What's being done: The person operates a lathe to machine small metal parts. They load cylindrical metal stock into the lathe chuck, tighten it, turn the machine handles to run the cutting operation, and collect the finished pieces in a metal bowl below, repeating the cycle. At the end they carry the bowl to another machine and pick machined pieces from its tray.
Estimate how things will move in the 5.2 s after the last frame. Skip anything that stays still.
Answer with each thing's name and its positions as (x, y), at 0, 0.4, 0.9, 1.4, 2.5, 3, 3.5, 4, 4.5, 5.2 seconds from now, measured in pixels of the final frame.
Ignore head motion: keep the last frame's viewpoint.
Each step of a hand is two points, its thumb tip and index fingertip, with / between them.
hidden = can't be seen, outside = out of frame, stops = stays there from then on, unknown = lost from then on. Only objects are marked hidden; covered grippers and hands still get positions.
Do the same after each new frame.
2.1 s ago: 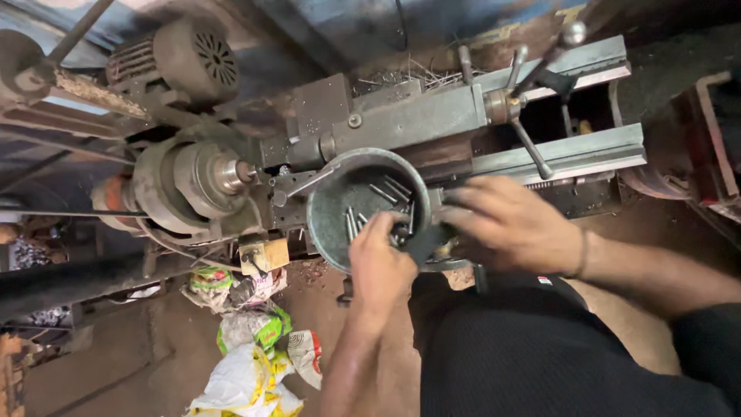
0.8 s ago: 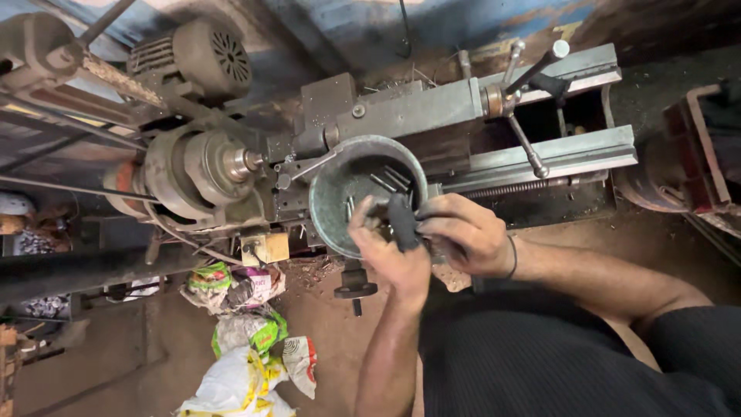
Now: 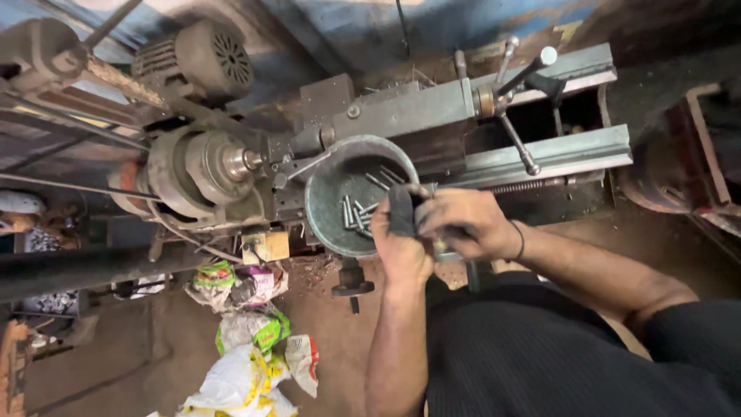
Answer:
three-spoke tailstock feed handle: (499, 101) (499, 101) (499, 101) (499, 101) (499, 101) (499, 101) (499, 101) (507, 104) (485, 88) (491, 94)
left hand: (402, 194)/(417, 195) (403, 211)/(391, 209) (430, 224)/(429, 217) (359, 218)/(363, 193) (383, 194)/(378, 178) (242, 167)/(242, 135) (263, 176)/(276, 154) (271, 165)/(277, 166) (258, 177)/(263, 143) (351, 289)/(360, 298)
right hand: (433, 231)/(425, 227) (439, 226)/(438, 192) (440, 221)/(432, 204) (451, 202)/(451, 184) (551, 148)/(555, 146) (550, 139)/(553, 135) (552, 138)/(565, 121) (524, 140)/(532, 133) (605, 129)/(622, 109) (548, 17)/(546, 22)

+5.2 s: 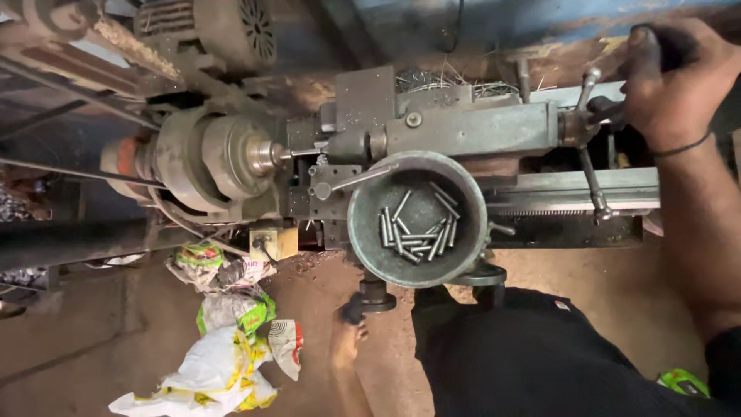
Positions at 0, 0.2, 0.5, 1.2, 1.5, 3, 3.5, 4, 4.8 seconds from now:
short steel pin: hidden hidden hidden hidden hidden (419, 185) (361, 163) (317, 146) (303, 151)
left hand: (360, 294)/(368, 303) (404, 309)/(403, 306) (360, 309)/(360, 300) (383, 292)/(362, 287) (346, 293)/(335, 291) (390, 208)/(413, 179) (284, 162)/(297, 128) (295, 155)/(306, 151) (292, 258)/(280, 247)
right hand: (647, 40)/(642, 44) (654, 42)/(650, 35) (656, 48)/(649, 46) (653, 30)/(634, 48) (676, 33)/(653, 68) (569, 156)/(562, 163) (567, 151)/(569, 141) (576, 146)/(578, 155) (631, 27)/(648, 22)

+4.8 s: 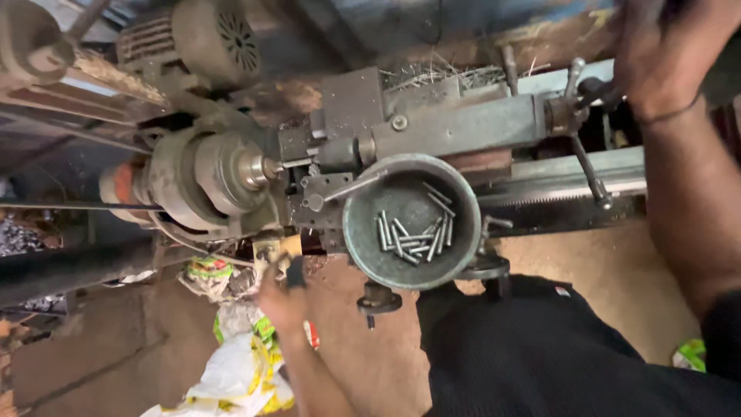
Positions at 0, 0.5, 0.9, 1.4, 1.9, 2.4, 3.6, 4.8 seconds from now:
left hand: (297, 265)/(284, 255) (400, 299)/(400, 309) (365, 303)/(369, 311) (371, 297)/(369, 304) (349, 292)/(350, 296) (377, 275)/(383, 235) (279, 181)/(286, 142) (285, 230)/(270, 211)
right hand: (613, 8)/(631, 1) (616, 17)/(623, 13) (617, 14)/(624, 8) (612, 13)/(621, 12) (660, 29)/(652, 69) (644, 104)/(594, 131) (571, 118)/(543, 135) (677, 127)/(702, 90)

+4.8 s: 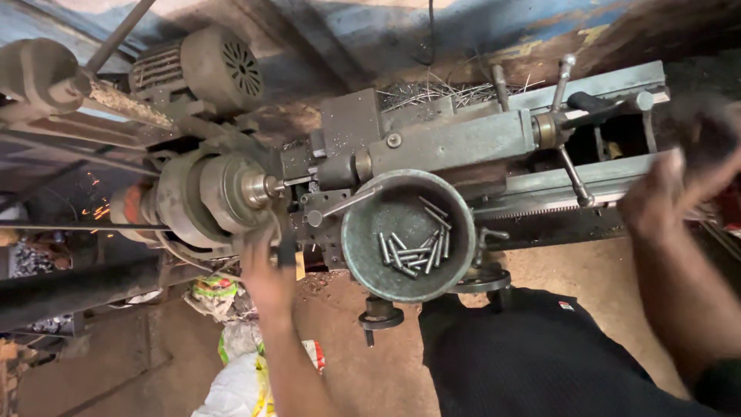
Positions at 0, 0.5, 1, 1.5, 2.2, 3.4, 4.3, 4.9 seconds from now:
short steel pin: hidden hidden hidden hidden hidden (338, 200) (304, 175) (297, 178)
left hand: (286, 247)/(271, 228) (360, 320)/(375, 330) (364, 322)/(368, 319) (394, 320)/(362, 311) (353, 320)/(348, 316) (338, 211)/(341, 197) (286, 182)/(294, 177) (275, 209)/(280, 171)
right hand: (658, 139)/(680, 103) (613, 39)/(605, 41) (610, 35)/(606, 38) (612, 35)/(607, 39) (644, 153)/(605, 184) (556, 155)/(556, 147) (555, 145)/(556, 140) (688, 175)/(663, 177)

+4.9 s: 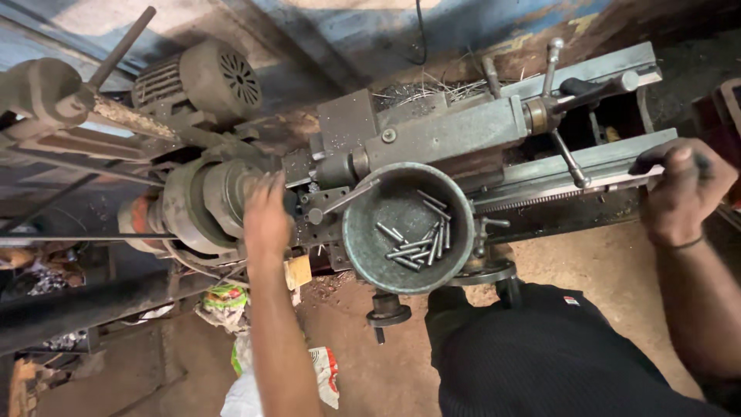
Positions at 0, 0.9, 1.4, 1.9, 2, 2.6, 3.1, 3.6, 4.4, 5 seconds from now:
left hand: (278, 213)/(280, 175) (393, 310)/(404, 304) (397, 316)/(382, 311) (402, 302)/(389, 301) (395, 303)/(386, 303) (352, 304)/(343, 300) (393, 230)/(388, 226) (279, 206)/(283, 171) (288, 189)/(300, 176) (315, 283)/(302, 279)
right hand: (686, 150)/(660, 155) (568, 20)/(582, 15) (581, 25)/(588, 17) (565, 19)/(576, 26) (570, 15)/(577, 19) (615, 132)/(593, 156) (551, 106)/(532, 123) (544, 130)/(547, 122) (682, 131)/(661, 141) (589, 29)/(610, 3)

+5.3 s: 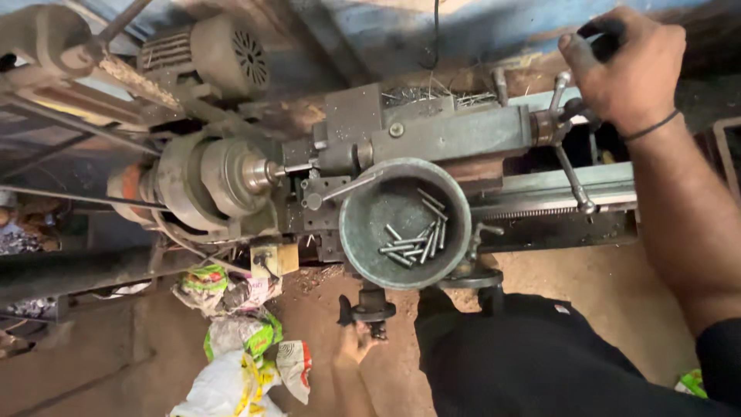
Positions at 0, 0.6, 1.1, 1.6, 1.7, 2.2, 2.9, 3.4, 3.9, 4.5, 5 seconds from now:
short steel pin: hidden hidden hidden hidden hidden hidden (289, 197) (298, 181) (303, 169) (303, 171) (296, 172)
left hand: (340, 296)/(372, 304) (354, 315)/(357, 309) (384, 314)/(359, 310) (353, 300)/(339, 300) (349, 296)/(336, 296) (372, 272)/(378, 239) (318, 209)/(310, 202) (272, 187)/(281, 152) (281, 178)/(296, 164) (280, 179)/(292, 165) (291, 273)/(280, 260)
right hand: (581, 51)/(594, 42) (584, 51)/(593, 46) (580, 53)/(591, 50) (598, 49)/(599, 71) (610, 110)/(605, 139) (596, 124)/(568, 141) (536, 142)/(535, 144) (540, 145)/(543, 139) (548, 140)/(548, 126) (699, 152)/(663, 174) (618, 64)/(623, 48)

